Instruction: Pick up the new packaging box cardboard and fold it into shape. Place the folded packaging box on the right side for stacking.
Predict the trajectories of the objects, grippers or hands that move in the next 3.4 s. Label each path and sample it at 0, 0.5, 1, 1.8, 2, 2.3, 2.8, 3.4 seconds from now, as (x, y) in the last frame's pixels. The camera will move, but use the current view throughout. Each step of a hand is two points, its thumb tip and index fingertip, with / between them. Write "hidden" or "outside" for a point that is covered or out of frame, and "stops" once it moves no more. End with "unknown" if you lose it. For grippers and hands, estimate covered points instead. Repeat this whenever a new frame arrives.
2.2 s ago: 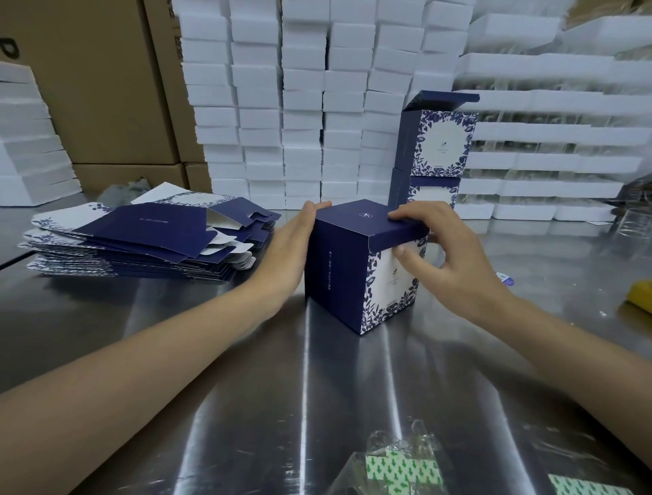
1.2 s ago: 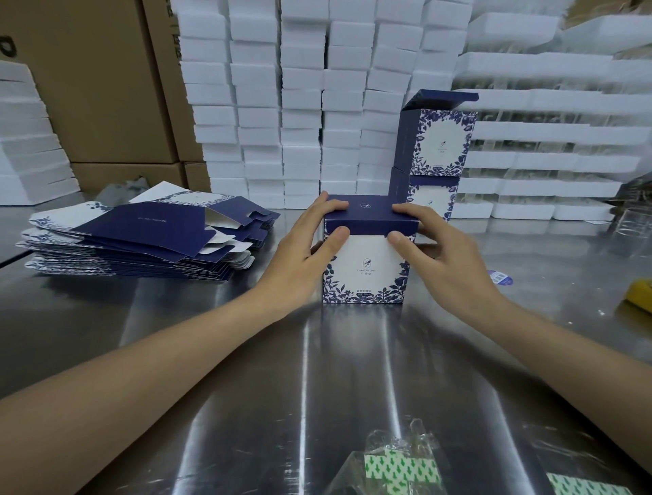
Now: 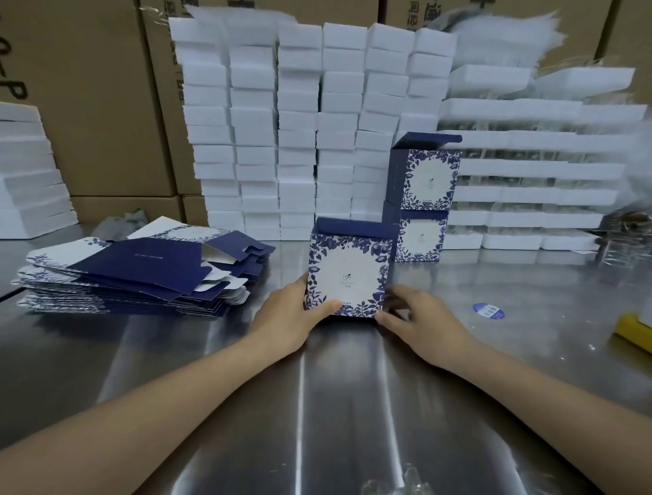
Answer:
assembled navy floral box: (350, 268) (386, 235) (383, 246) (446, 66) (430, 105) (420, 108) (414, 108) (422, 91)
left hand: (335, 300)/(326, 274) (361, 311)/(358, 250) (366, 343)/(382, 298) (371, 349)/(385, 331) (371, 348)/(387, 329) (372, 349)/(385, 330) (350, 330)/(361, 316) (214, 265)/(208, 242)
right hand: (378, 314)/(376, 293) (397, 267)/(404, 240) (386, 287)/(412, 251) (421, 86)/(506, 75) (411, 125)/(485, 112) (405, 128)/(478, 112) (407, 122)/(477, 107) (350, 322)/(361, 287)

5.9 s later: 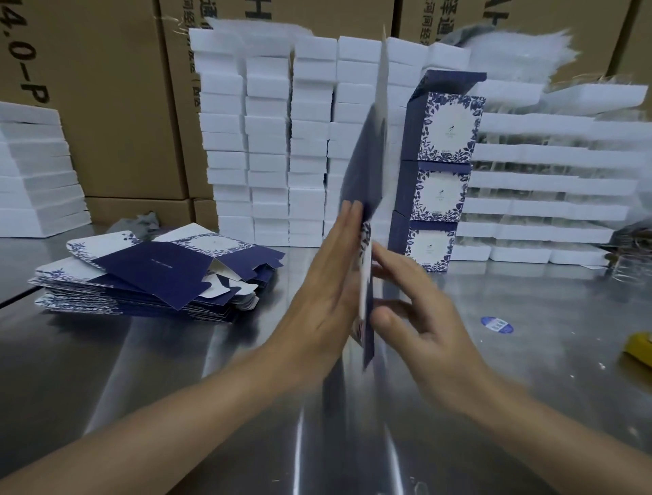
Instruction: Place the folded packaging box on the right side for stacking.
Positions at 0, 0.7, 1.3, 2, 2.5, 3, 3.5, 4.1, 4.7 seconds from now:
navy floral box cardboard: (369, 209) (386, 222) (371, 240) (379, 229) (386, 212) (407, 219) (384, 250) (371, 251) (371, 261)
left hand: (363, 281)/(356, 214) (343, 258)/(289, 196) (329, 258)/(315, 238) (326, 236)/(340, 233) (331, 231)/(312, 195) (391, 319)/(337, 193) (378, 295)/(341, 192) (317, 259)/(351, 229) (324, 303)/(387, 271)
right hand: (373, 298)/(363, 235) (462, 221)/(453, 209) (406, 263)/(422, 235) (431, 230)/(412, 222) (461, 224)/(453, 199) (412, 263)/(416, 224) (417, 252)/(439, 197) (431, 272)/(394, 246) (389, 294)/(417, 272)

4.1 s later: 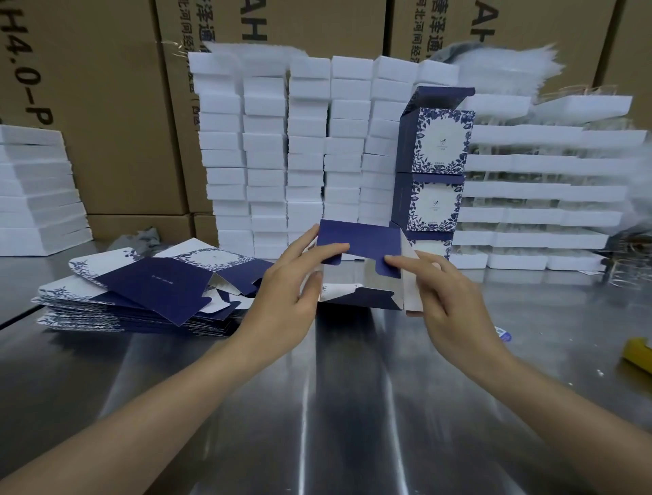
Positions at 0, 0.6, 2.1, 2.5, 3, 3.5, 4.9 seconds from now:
navy floral box cardboard: (365, 265) (365, 276) (382, 270) (378, 278) (367, 266) (357, 272) (385, 273)
left hand: (314, 273)/(346, 243) (322, 316)/(383, 284) (368, 292)/(372, 310) (344, 305)/(371, 335) (347, 300)/(372, 319) (356, 311)/(375, 346) (341, 316)/(370, 324)
right hand: (427, 283)/(389, 259) (386, 306)/(413, 283) (368, 300)/(368, 327) (359, 310)/(363, 344) (372, 315)/(373, 337) (361, 315)/(362, 340) (371, 321)/(367, 339)

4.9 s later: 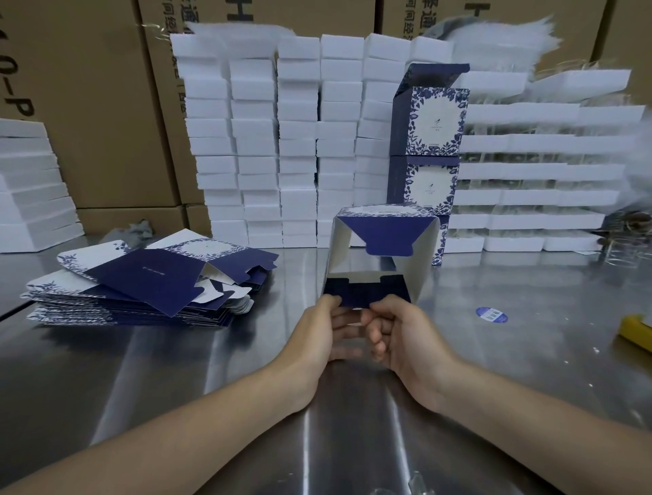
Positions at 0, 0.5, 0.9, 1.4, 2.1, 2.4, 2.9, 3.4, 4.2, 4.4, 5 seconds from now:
navy floral box cardboard: (379, 257) (376, 251) (346, 261) (345, 259) (336, 244) (367, 250) (379, 256) (392, 244) (359, 247) (364, 244) (364, 241)
left hand: (335, 302)/(365, 309) (328, 302)/(359, 305) (343, 293)/(367, 306) (329, 294)/(353, 291) (328, 295)/(347, 288) (338, 286)/(352, 283) (352, 309)/(346, 275) (361, 290)/(373, 306) (346, 295)/(375, 309) (338, 293)/(367, 294) (331, 295)/(365, 293)
right hand: (366, 306)/(362, 324) (376, 300)/(368, 320) (365, 289)/(360, 325) (356, 300)/(387, 311) (384, 262)/(374, 279) (391, 297)/(380, 297) (371, 284)/(368, 309) (359, 301)/(375, 321) (361, 293)/(367, 323) (368, 290)/(372, 317) (384, 284)/(382, 309)

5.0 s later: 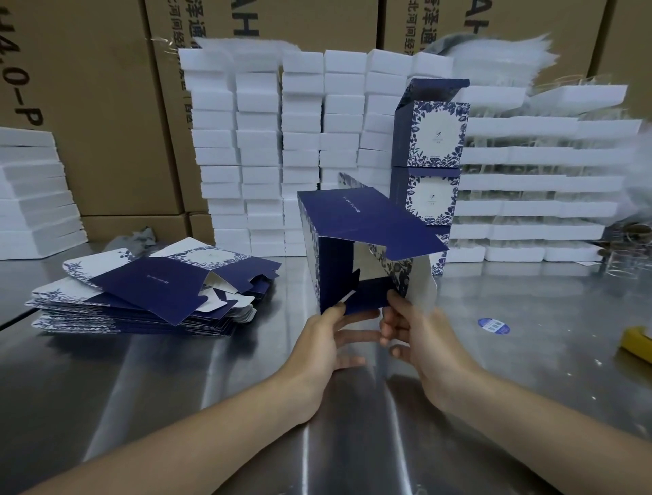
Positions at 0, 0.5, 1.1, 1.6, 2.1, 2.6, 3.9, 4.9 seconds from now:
navy floral box cardboard: (367, 251) (358, 261) (361, 263) (360, 278) (362, 288) (381, 298) (355, 260) (367, 261)
left hand: (334, 305)/(368, 303) (341, 304)/(371, 312) (351, 313)/(378, 331) (346, 293)/(305, 245) (346, 305)/(336, 275) (354, 288)/(351, 280) (342, 293)/(353, 301) (335, 298)/(373, 320)
right hand: (386, 294)/(385, 320) (371, 296)/(376, 321) (367, 303)/(372, 327) (389, 298)/(406, 327) (392, 289)/(404, 253) (408, 263)/(414, 274) (363, 310)/(364, 326) (351, 316)/(357, 337)

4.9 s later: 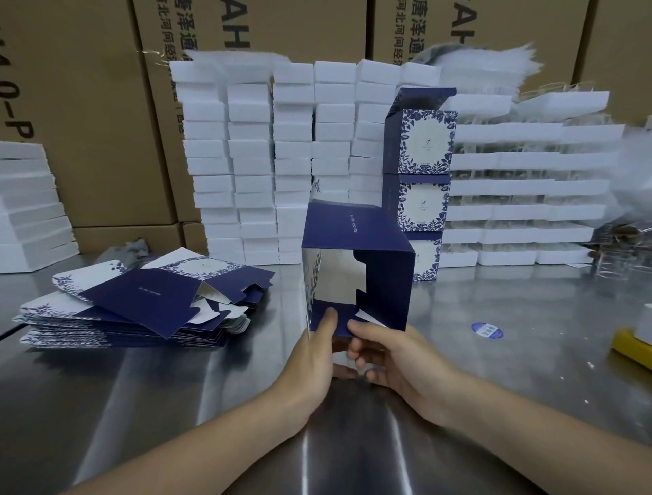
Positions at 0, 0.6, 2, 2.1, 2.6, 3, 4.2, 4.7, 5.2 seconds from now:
navy floral box cardboard: (359, 269) (356, 273) (350, 269) (351, 269) (343, 272) (352, 278) (349, 288) (355, 293) (349, 300)
left hand: (328, 307)/(366, 329) (331, 306)/(364, 329) (324, 303)/(363, 325) (321, 303)/(361, 324) (305, 305)/(343, 316) (330, 312)/(310, 262) (330, 336)/(322, 272) (335, 314)/(329, 266) (324, 316)/(321, 268)
right hand: (343, 325)/(349, 346) (347, 317)/(355, 345) (351, 319)/(355, 347) (350, 318)/(352, 347) (355, 312)/(352, 338) (374, 309)/(371, 307) (396, 319)/(371, 265) (381, 303)/(380, 263) (378, 321)/(362, 286)

